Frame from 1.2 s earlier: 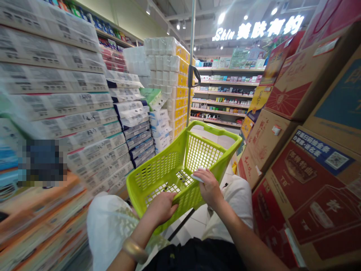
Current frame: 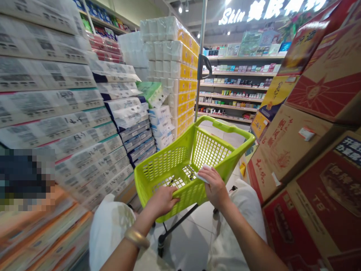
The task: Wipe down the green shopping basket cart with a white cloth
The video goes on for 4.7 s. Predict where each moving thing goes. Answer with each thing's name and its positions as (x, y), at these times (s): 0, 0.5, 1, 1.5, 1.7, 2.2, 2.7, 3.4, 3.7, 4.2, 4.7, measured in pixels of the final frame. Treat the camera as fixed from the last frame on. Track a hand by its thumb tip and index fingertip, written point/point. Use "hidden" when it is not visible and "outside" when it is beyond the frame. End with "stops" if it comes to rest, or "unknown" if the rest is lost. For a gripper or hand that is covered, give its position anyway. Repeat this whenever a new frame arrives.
green shopping basket cart: (186, 169) (182, 163) (177, 160) stops
white cloth: (204, 175) (200, 165) (200, 156) (203, 152) (195, 158) (202, 155) (210, 148) (206, 151) (202, 154) (204, 152) (210, 147)
left hand: (178, 200)/(178, 198) (175, 190)/(174, 192) (172, 186)/(170, 189) (170, 187)/(170, 186) (179, 180)/(181, 166) (192, 170)/(192, 170) (190, 170)/(190, 169) stops
right hand: (207, 180)/(196, 174) (204, 170)/(194, 166) (203, 162)/(194, 158) (205, 159)/(196, 155) (200, 164)/(190, 160) (206, 160)/(197, 156) (211, 156)/(202, 151) (210, 157)/(201, 152) (208, 159)/(199, 154) (208, 158)/(199, 153) (210, 154)/(202, 149)

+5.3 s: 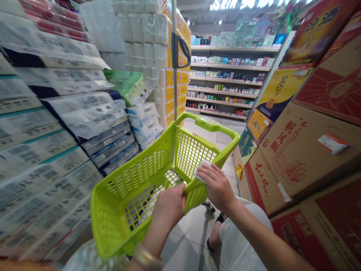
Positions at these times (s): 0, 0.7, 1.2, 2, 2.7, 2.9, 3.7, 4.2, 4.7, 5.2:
green shopping basket cart: (163, 179) (163, 179) (163, 179) (163, 176) (162, 175) (162, 174) (161, 177) (167, 176) (171, 175) (172, 174)
white cloth: (202, 170) (215, 159) (202, 170) (206, 164) (217, 157) (213, 159) (212, 169) (221, 178) (223, 180) (246, 176)
left hand: (183, 195)/(184, 194) (184, 195)/(183, 195) (183, 195)/(183, 195) (178, 193)/(178, 192) (170, 192)/(171, 187) (170, 193)/(169, 190) (165, 197)/(158, 201) (163, 198)/(160, 196) (209, 190)/(207, 180) (207, 193)/(205, 185)
right hand: (210, 177)/(197, 170) (218, 170)/(206, 163) (210, 176)/(198, 172) (213, 171)/(201, 166) (221, 164)/(209, 157) (218, 167)/(206, 160) (218, 177)/(205, 169) (225, 186)/(213, 176) (231, 187)/(216, 177) (247, 186)/(234, 176)

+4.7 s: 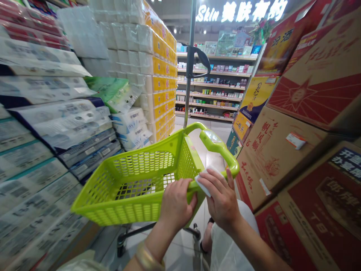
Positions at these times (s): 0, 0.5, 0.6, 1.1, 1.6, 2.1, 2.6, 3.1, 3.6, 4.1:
green shopping basket cart: (157, 181) (157, 180) (157, 180) (155, 178) (156, 178) (157, 177) (156, 177) (157, 177) (156, 176) (160, 170)
white cloth: (205, 181) (225, 176) (230, 174) (219, 182) (213, 185) (221, 180) (228, 175) (226, 180) (224, 184) (228, 179)
left hand: (194, 192)/(193, 182) (192, 195)/(191, 188) (191, 196)/(190, 189) (186, 197)/(184, 189) (186, 197)/(184, 190) (185, 198)/(183, 190) (186, 198)/(183, 190) (186, 199)/(183, 191) (183, 197)/(182, 192) (174, 195)/(175, 195)
right hand: (212, 187)/(198, 179) (226, 185)/(215, 176) (229, 183)/(219, 175) (222, 190)/(212, 182) (218, 191)/(207, 183) (222, 189)/(212, 181) (226, 184)/(218, 176) (227, 186)/(219, 178) (226, 190)/(218, 186) (230, 190)/(221, 188)

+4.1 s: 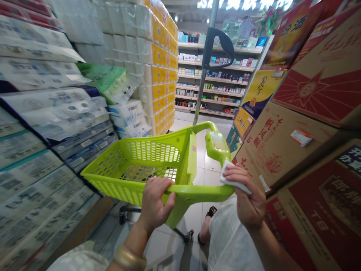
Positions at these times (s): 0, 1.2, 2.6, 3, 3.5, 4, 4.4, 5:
green shopping basket cart: (160, 166) (166, 164) (161, 162) (160, 159) (162, 156) stops
white cloth: (231, 177) (213, 181) (199, 155) (199, 146) (183, 156) (195, 162) (195, 169) (200, 155)
left hand: (174, 192)/(175, 192) (205, 204)/(200, 206) (177, 196)/(175, 207) (166, 190)/(163, 203) (186, 185)/(176, 184) (178, 184)/(173, 181) (177, 186)/(170, 182) (171, 186)/(168, 182)
right hand: (233, 187)/(224, 185) (216, 194)/(206, 188) (204, 162)/(191, 162) (203, 150)/(191, 149) (186, 156)/(176, 157) (198, 166)/(187, 160) (199, 175)/(190, 166) (199, 160)/(190, 153)

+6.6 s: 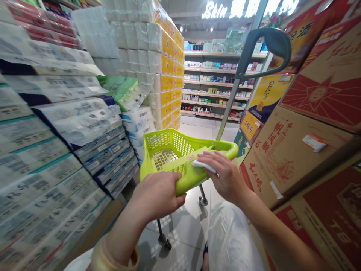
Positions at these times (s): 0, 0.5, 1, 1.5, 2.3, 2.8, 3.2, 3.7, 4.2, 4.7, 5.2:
white cloth: (202, 164) (213, 161) (218, 163) (203, 178) (195, 167) (200, 155) (201, 161) (210, 160) (205, 173) (211, 167) (214, 169)
left hand: (182, 195)/(178, 186) (181, 195)/(178, 185) (181, 196)/(178, 189) (183, 196)/(180, 190) (187, 199)/(183, 193) (188, 200)/(184, 195) (188, 201)/(184, 195) (187, 204)/(182, 198) (181, 201)/(178, 196) (174, 189)/(164, 186) (155, 169)/(153, 171)
right hand: (205, 169)/(193, 164) (212, 168)/(203, 159) (216, 168)/(209, 160) (206, 177)/(196, 170) (196, 166)/(189, 165) (199, 156)/(198, 161) (200, 161)/(193, 164) (208, 165)/(197, 163) (208, 173)/(195, 168) (215, 172)/(203, 163) (215, 174)/(203, 165)

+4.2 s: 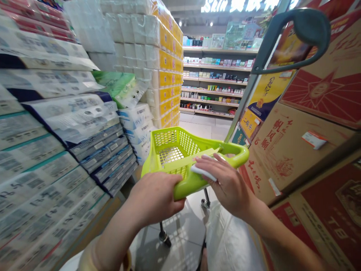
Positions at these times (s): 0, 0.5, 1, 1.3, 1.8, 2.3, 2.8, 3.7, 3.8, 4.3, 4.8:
green shopping basket cart: (183, 156) (183, 155) (179, 157) (175, 155) (174, 152) (172, 153) (172, 153) (171, 153) (172, 154) stops
white cloth: (203, 171) (210, 165) (213, 166) (199, 172) (211, 161) (214, 161) (208, 171) (218, 165) (221, 164) (201, 176) (191, 178)
left hand: (179, 199)/(176, 194) (172, 187)/(162, 183) (152, 166)/(151, 169) (180, 161)/(178, 155) (184, 155)/(182, 157) (181, 155)/(179, 157) (180, 156)/(178, 157) (175, 159)/(176, 158) (175, 159)/(176, 159) (176, 160)/(177, 160) (177, 163)/(178, 161)
right hand: (206, 171)/(194, 166) (213, 169)/(202, 160) (213, 172)/(202, 162) (207, 174)/(194, 165) (214, 168)/(201, 160) (214, 166)/(203, 159) (213, 171)/(202, 163) (217, 170)/(208, 162) (218, 169)/(211, 161) (206, 178)/(195, 169) (199, 182)/(184, 171)

